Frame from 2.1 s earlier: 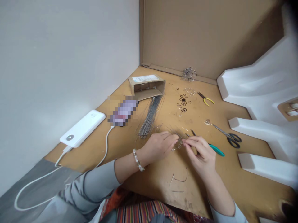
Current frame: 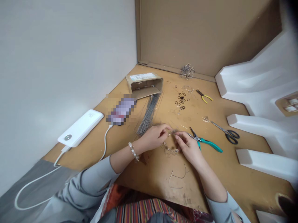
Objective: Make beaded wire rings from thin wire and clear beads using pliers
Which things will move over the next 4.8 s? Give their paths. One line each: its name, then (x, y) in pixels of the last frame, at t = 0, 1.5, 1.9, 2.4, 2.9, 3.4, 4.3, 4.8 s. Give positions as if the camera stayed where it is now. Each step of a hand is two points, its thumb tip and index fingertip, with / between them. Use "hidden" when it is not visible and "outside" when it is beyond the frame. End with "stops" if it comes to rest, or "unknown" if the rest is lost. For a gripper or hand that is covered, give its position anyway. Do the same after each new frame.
beaded wire ring: (172, 143) (171, 150) (171, 150) (171, 150) (171, 150) stops
left hand: (166, 134)/(172, 131) (165, 142)/(171, 140) (163, 142)/(169, 139) (164, 141)/(170, 138) (164, 143)/(166, 145) (164, 144)/(168, 142) (163, 148)/(167, 144) (163, 148)/(164, 151)
right hand: (176, 137)/(174, 136) (175, 141)/(172, 137) (175, 140)/(173, 137) (175, 139)/(172, 137) (181, 136)/(178, 134) (180, 137)/(176, 135) (176, 140)/(172, 139) (176, 145)/(171, 138)

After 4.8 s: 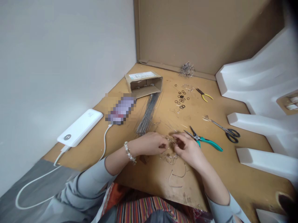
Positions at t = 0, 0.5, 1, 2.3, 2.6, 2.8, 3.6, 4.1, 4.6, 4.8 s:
short thin wire piece: hidden hidden hidden (172, 131) (186, 126) (188, 128) (180, 117) (182, 123) (182, 120) (184, 119)
left hand: (163, 147)/(164, 150) (157, 145)/(165, 145) (156, 139)/(162, 138) (166, 130)/(163, 133) (162, 126)/(162, 129) (162, 125)/(161, 128) (164, 122)/(165, 122) (181, 124)/(177, 125) (180, 120)/(179, 122) (186, 119)/(182, 119)
right hand: (176, 144)/(171, 137) (175, 146)/(171, 138) (174, 145)/(171, 138) (177, 140)/(176, 136) (190, 133)/(188, 133) (190, 133)/(187, 135) (180, 126)/(180, 122) (188, 126)/(183, 127) (184, 122)/(182, 123) (185, 121)/(184, 120)

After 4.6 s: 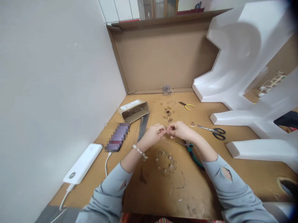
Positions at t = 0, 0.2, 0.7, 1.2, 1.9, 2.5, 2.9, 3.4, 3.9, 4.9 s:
teal-handled needle-nose pliers: (191, 149) (191, 149) (191, 149) (191, 149) (191, 149) (190, 150) (189, 147) (193, 131) (188, 130) (186, 132)
short thin wire piece: (166, 131) (166, 131) (165, 130) (165, 127) (164, 128) (162, 129) (160, 131) (163, 135) (166, 135) (166, 134)
left hand: (165, 132)/(165, 134) (166, 130)/(164, 131) (165, 129)/(163, 130) (164, 126)/(162, 128) (164, 126)/(163, 128) (163, 129)/(164, 131) (162, 131)/(160, 132) (163, 133)/(160, 136) (164, 136)/(161, 137) (163, 137)/(162, 138)
right hand: (169, 133)/(167, 134) (166, 132)/(166, 132) (167, 132)/(167, 132) (166, 129)/(167, 130) (162, 129)/(166, 130) (197, 164)/(194, 142) (199, 154)/(195, 146) (197, 131)/(194, 123) (193, 129)/(190, 122) (197, 133)/(190, 132)

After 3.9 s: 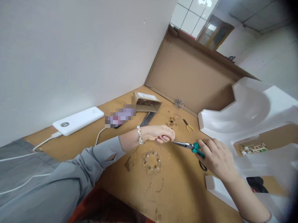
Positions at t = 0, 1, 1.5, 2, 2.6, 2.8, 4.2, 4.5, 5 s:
teal-handled needle-nose pliers: (195, 147) (190, 148) (191, 145) (190, 142) (185, 143) (184, 144) (185, 149) (186, 158) (185, 160)
short thin wire piece: (173, 141) (171, 140) (170, 133) (169, 132) (168, 137) (168, 137) (170, 138) (170, 132) (172, 141)
left hand: (174, 140)/(171, 140) (169, 141)/(168, 141) (169, 134)/(167, 134) (168, 134)/(165, 135) (170, 133)/(167, 135) (170, 134)/(167, 135) (172, 135)/(168, 138) (170, 133)/(167, 134) (172, 141)/(168, 142)
right hand: (197, 148)/(197, 142) (197, 153)/(192, 149) (201, 153)/(196, 152) (195, 147)/(192, 142) (190, 144)/(187, 138) (190, 144)/(186, 138) (192, 158)/(188, 154) (186, 164)/(188, 163) (182, 152)/(180, 150)

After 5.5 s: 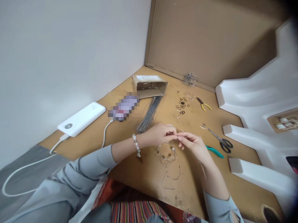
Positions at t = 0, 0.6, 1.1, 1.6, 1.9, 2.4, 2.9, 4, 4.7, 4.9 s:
short thin wire piece: (177, 136) (175, 140) (173, 141) (172, 142) (173, 142) (172, 142) (171, 143) (174, 143) hidden hidden
left hand: (177, 137)/(175, 139) (167, 144)/(166, 140) (166, 144)/(168, 142) (166, 144)/(167, 144) (167, 144)/(169, 144) (170, 141)/(168, 142) (167, 141)/(167, 142) (174, 141)/(175, 138) (171, 142)/(174, 140) (170, 142)/(172, 140)
right hand: (178, 138)/(175, 136) (178, 138)/(178, 140) (177, 141)/(175, 141) (176, 143)/(173, 144) (176, 144)/(174, 145) (176, 144)/(173, 145) (176, 144)/(172, 146) (177, 144)/(175, 144) (180, 141)/(179, 141) (178, 149)/(179, 152)

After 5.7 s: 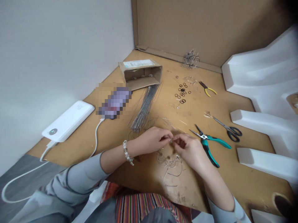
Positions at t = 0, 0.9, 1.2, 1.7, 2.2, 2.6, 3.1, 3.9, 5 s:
beaded wire ring: (169, 155) (168, 155) (168, 155) (169, 156) (168, 155) (166, 147) (166, 152) (163, 149) (163, 151)
teal-handled needle-nose pliers: (207, 141) (207, 141) (207, 141) (207, 141) (207, 141) (207, 141) (206, 142) (202, 151) (199, 156)
left hand: (169, 140)/(173, 141) (171, 142)/(171, 143) (169, 140)/(171, 143) (168, 145)/(166, 146) (169, 140)/(167, 144) (171, 133)/(170, 138) (172, 135)/(173, 141) (172, 136)/(170, 141) (174, 139)/(171, 144)
right hand: (176, 143)/(173, 142) (177, 143)/(174, 142) (177, 142)/(174, 141) (177, 144)/(174, 143) (176, 144)/(173, 143) (176, 142)/(175, 139) (204, 149)/(212, 135) (211, 156)/(204, 145) (212, 161)/(206, 159)

